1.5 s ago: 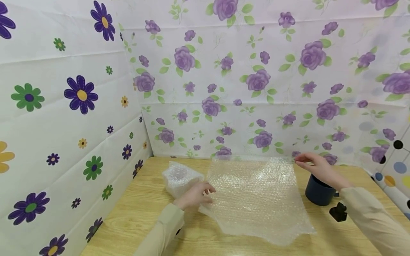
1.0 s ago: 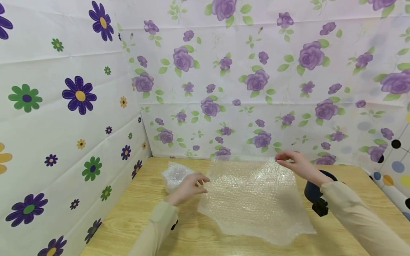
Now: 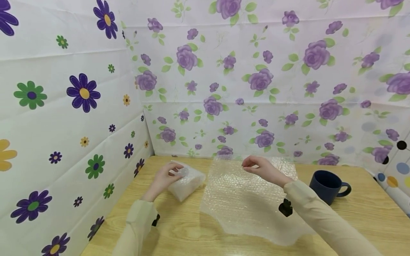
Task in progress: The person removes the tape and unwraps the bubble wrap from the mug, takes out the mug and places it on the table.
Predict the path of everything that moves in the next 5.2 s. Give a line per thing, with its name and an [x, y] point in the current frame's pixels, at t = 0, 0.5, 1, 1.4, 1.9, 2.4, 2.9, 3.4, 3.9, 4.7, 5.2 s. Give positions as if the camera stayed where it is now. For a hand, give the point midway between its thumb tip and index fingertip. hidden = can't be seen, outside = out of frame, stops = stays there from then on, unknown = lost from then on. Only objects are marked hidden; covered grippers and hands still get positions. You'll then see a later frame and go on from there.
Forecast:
bubble-wrapped pink mug: [186, 182] [186, 182] [186, 182] [186, 182] [186, 182] [186, 182] [186, 180] [185, 180] [184, 180] [195, 176] [201, 175]
left hand: [181, 171] [169, 169] [164, 171] [162, 170] [162, 172] [165, 173] [168, 174] [169, 174] [167, 173] [177, 167] [184, 166]
right hand: [239, 166] [229, 170] [219, 173] [211, 174] [207, 174] [204, 176] [201, 176] [200, 176] [199, 175] [208, 170] [215, 169]

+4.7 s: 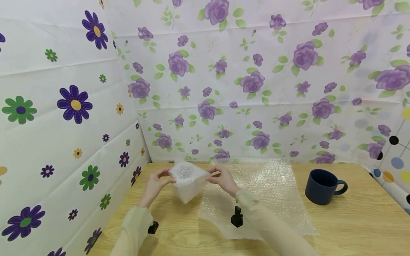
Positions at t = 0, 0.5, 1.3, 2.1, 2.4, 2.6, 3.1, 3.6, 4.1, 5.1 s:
bubble-wrapped pink mug: [189, 181] [195, 180] [209, 180] [224, 178] [228, 178] [230, 178] [237, 177] [243, 180] [246, 184] [248, 188]
left hand: [173, 173] [180, 172] [193, 171] [208, 169] [212, 169] [214, 169] [221, 169] [227, 172] [230, 175] [233, 179]
right hand: [204, 174] [212, 173] [225, 173] [240, 171] [244, 171] [246, 171] [253, 171] [259, 174] [262, 178] [264, 182]

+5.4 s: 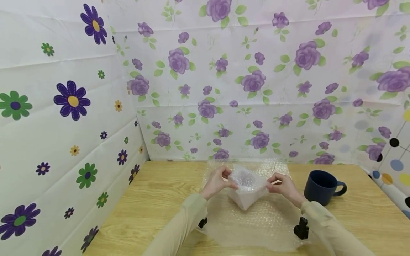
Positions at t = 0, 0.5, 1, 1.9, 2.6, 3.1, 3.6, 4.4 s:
left hand: [232, 179] [232, 179] [232, 179] [231, 180] [228, 176] [226, 180] [231, 189] [233, 192]
right hand: [264, 183] [264, 183] [264, 175] [247, 176] unknown

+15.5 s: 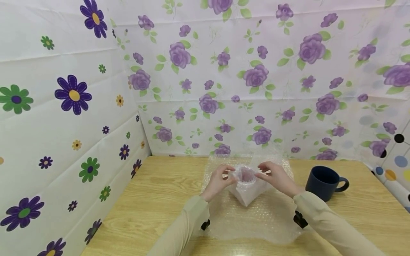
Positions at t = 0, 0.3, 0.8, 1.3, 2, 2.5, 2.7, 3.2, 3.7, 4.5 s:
left hand: [233, 173] [233, 173] [233, 173] [236, 176] [235, 175] [229, 168] [229, 169] [223, 164] [211, 164] [216, 163]

